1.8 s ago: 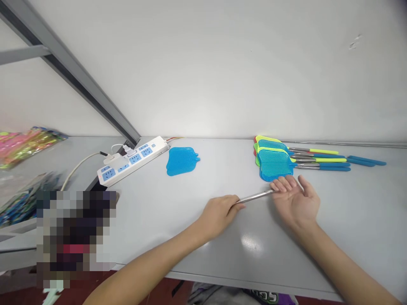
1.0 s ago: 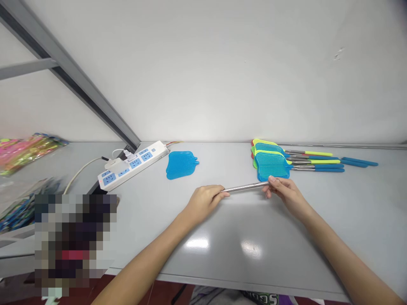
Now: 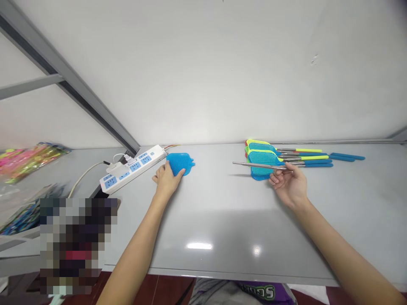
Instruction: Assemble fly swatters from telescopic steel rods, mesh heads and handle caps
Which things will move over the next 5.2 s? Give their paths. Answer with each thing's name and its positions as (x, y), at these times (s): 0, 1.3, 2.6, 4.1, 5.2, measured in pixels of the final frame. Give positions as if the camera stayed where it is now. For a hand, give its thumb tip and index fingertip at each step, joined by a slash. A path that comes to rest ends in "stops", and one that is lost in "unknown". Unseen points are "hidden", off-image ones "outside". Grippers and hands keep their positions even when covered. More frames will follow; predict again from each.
short telescopic steel rod: (262, 167) (263, 161) (250, 172) (254, 174) (260, 188)
blue mesh swatter head: (179, 164) (202, 169) (205, 172) (207, 171) (224, 194)
left hand: (184, 169)/(169, 161) (196, 167)/(198, 166) (198, 169)/(200, 168) (205, 173)/(205, 168) (227, 190)/(230, 187)
right hand: (288, 164)/(285, 172) (287, 165)/(288, 179) (274, 169)/(279, 184) (279, 169)/(279, 183) (294, 172)/(298, 187)

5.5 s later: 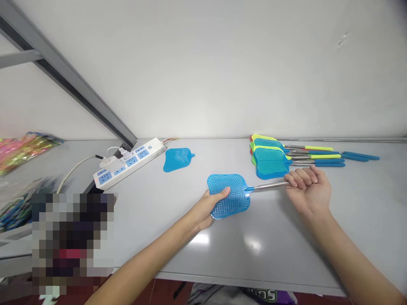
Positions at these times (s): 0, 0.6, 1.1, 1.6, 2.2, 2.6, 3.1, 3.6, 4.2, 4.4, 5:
short telescopic steel rod: (269, 186) (269, 180) (270, 180) (273, 182) (269, 171) (267, 172) (266, 172) (267, 171) (251, 151) stops
blue mesh swatter head: (228, 195) (225, 191) (225, 188) (231, 196) (219, 186) (219, 186) (220, 186) (220, 186) (206, 177) stops
blue handle cap: (355, 158) (355, 158) (355, 158) (355, 158) (355, 158) (355, 158) (363, 160) (327, 160) (274, 160) (273, 166) (289, 153)
left hand: (230, 189)/(234, 185) (227, 188)/(231, 181) (230, 192)/(231, 184) (233, 200)/(239, 195) (222, 185)/(224, 180) (223, 185)/(225, 180) (223, 184)/(225, 180) (222, 183)/(224, 178) (206, 171)/(207, 165) stops
right hand: (311, 167)/(315, 184) (304, 161)/(309, 175) (300, 160)/(307, 171) (300, 161)/(306, 170) (368, 160)/(359, 155) (360, 157)/(356, 152) (354, 164)/(359, 156) unknown

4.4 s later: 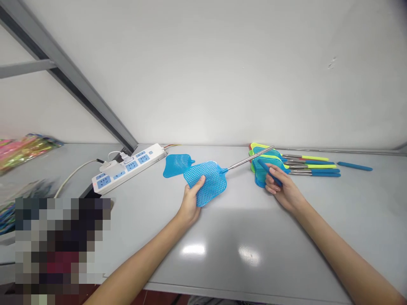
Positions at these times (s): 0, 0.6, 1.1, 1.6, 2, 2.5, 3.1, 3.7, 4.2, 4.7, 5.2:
short telescopic steel rod: (250, 158) (252, 159) (261, 176) (260, 170) (261, 171) (264, 176) (265, 181) (265, 184) (264, 188) (259, 183) (235, 184)
blue mesh swatter head: (206, 182) (206, 181) (212, 187) (211, 186) (211, 186) (214, 188) (215, 189) (217, 191) (218, 194) (211, 182) (198, 142)
blue handle cap: (272, 175) (288, 162) (298, 161) (306, 167) (307, 168) (309, 172) (307, 177) (298, 182) (288, 186) (286, 184) (256, 202)
left hand: (205, 177)/(207, 171) (205, 177)/(207, 171) (212, 182)/(214, 178) (210, 180)/(213, 176) (211, 181)/(214, 176) (214, 183)/(216, 179) (216, 184)/(219, 182) (218, 185)/(220, 182) (222, 191)/(222, 185) (205, 175)/(215, 177) (218, 161)/(228, 163)
right hand: (272, 171)/(268, 167) (291, 164)/(288, 159) (302, 161)/(299, 159) (301, 163)/(299, 164) (305, 161)/(306, 166) (307, 161)/(310, 170) (307, 160)/(310, 176) (297, 164)/(296, 176) (281, 172)/(292, 188) (284, 177)/(285, 191) (254, 197)/(254, 208)

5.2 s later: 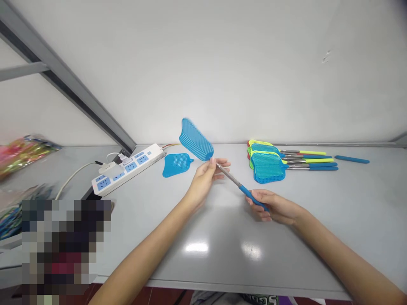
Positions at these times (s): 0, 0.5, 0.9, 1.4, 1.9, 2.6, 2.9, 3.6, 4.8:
short telescopic steel rod: (234, 180) (250, 175) (253, 175) (253, 175) (252, 175) (249, 160) (246, 162) (249, 167) (251, 156)
blue mesh swatter head: (195, 141) (236, 123) (245, 126) (244, 129) (241, 126) (237, 114) (239, 111) (240, 115) (224, 116)
blue handle cap: (253, 197) (254, 191) (257, 190) (257, 188) (258, 186) (256, 179) (250, 182) (254, 180) (264, 171)
left hand: (216, 158)/(226, 161) (241, 145)/(250, 154) (248, 147)/(256, 157) (247, 150)/(256, 160) (246, 149)/(255, 159) (248, 139)/(257, 144) (246, 134)/(256, 140) (245, 140)/(252, 150) (243, 134)/(251, 136)
right hand: (253, 193)/(253, 204) (256, 187)/(256, 201) (259, 186)/(261, 199) (259, 186)/(261, 197) (259, 185)/(262, 196) (258, 178)/(250, 177) (254, 182)/(248, 187) (257, 184)/(256, 192) (271, 175)/(264, 174)

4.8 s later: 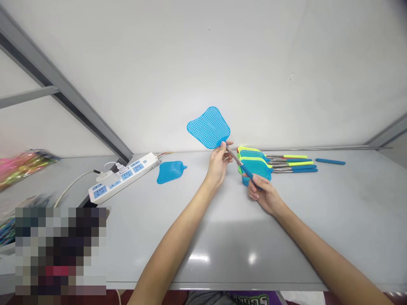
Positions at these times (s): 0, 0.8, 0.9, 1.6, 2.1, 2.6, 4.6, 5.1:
short telescopic steel rod: (238, 162) (271, 160) (279, 160) (287, 168) stops
blue mesh swatter head: (209, 128) (233, 159) (241, 158) (256, 169) stops
blue handle cap: (250, 175) (289, 163) (297, 161) (306, 168) stops
long telescopic steel rod: (331, 149) (331, 149) (331, 149) (331, 149) (331, 149) (331, 147) (349, 153) (341, 160)
left hand: (226, 142)/(233, 144) (244, 159)/(248, 162) (244, 160)/(246, 163) (255, 177)/(243, 162) (254, 178)/(248, 165) (254, 179)/(248, 165) (254, 179)/(249, 166) (262, 185)/(248, 167)
right hand: (254, 178)/(248, 177) (289, 160)/(282, 157) (297, 158)/(289, 156) (314, 165)/(320, 164) (279, 149)/(280, 147) (274, 151)/(273, 151) (317, 152)/(316, 152) unknown

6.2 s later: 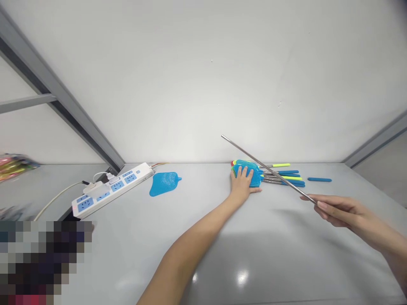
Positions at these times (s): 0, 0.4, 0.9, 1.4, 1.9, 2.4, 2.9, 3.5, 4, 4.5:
long telescopic steel rod: (331, 211) (318, 215) (282, 224) (277, 231) (273, 221) (269, 225) (271, 225) (275, 221) (279, 221) (279, 219)
left hand: (262, 190)/(253, 170) (262, 209)/(255, 189) (216, 217)/(220, 203) (223, 229)/(220, 234) (216, 229)/(217, 234) (215, 224)/(215, 229) (208, 215)/(206, 218) (208, 217)/(205, 225) (212, 220)/(209, 229) (211, 217)/(207, 227)
right hand: (320, 206)/(305, 199) (307, 207)/(293, 204) (272, 221)/(262, 223) (249, 230)/(250, 240) (224, 229)/(225, 237) (218, 224)/(221, 234) (226, 220)/(227, 228) (225, 219)/(226, 228) (226, 222)/(228, 230) (228, 201)/(225, 209)

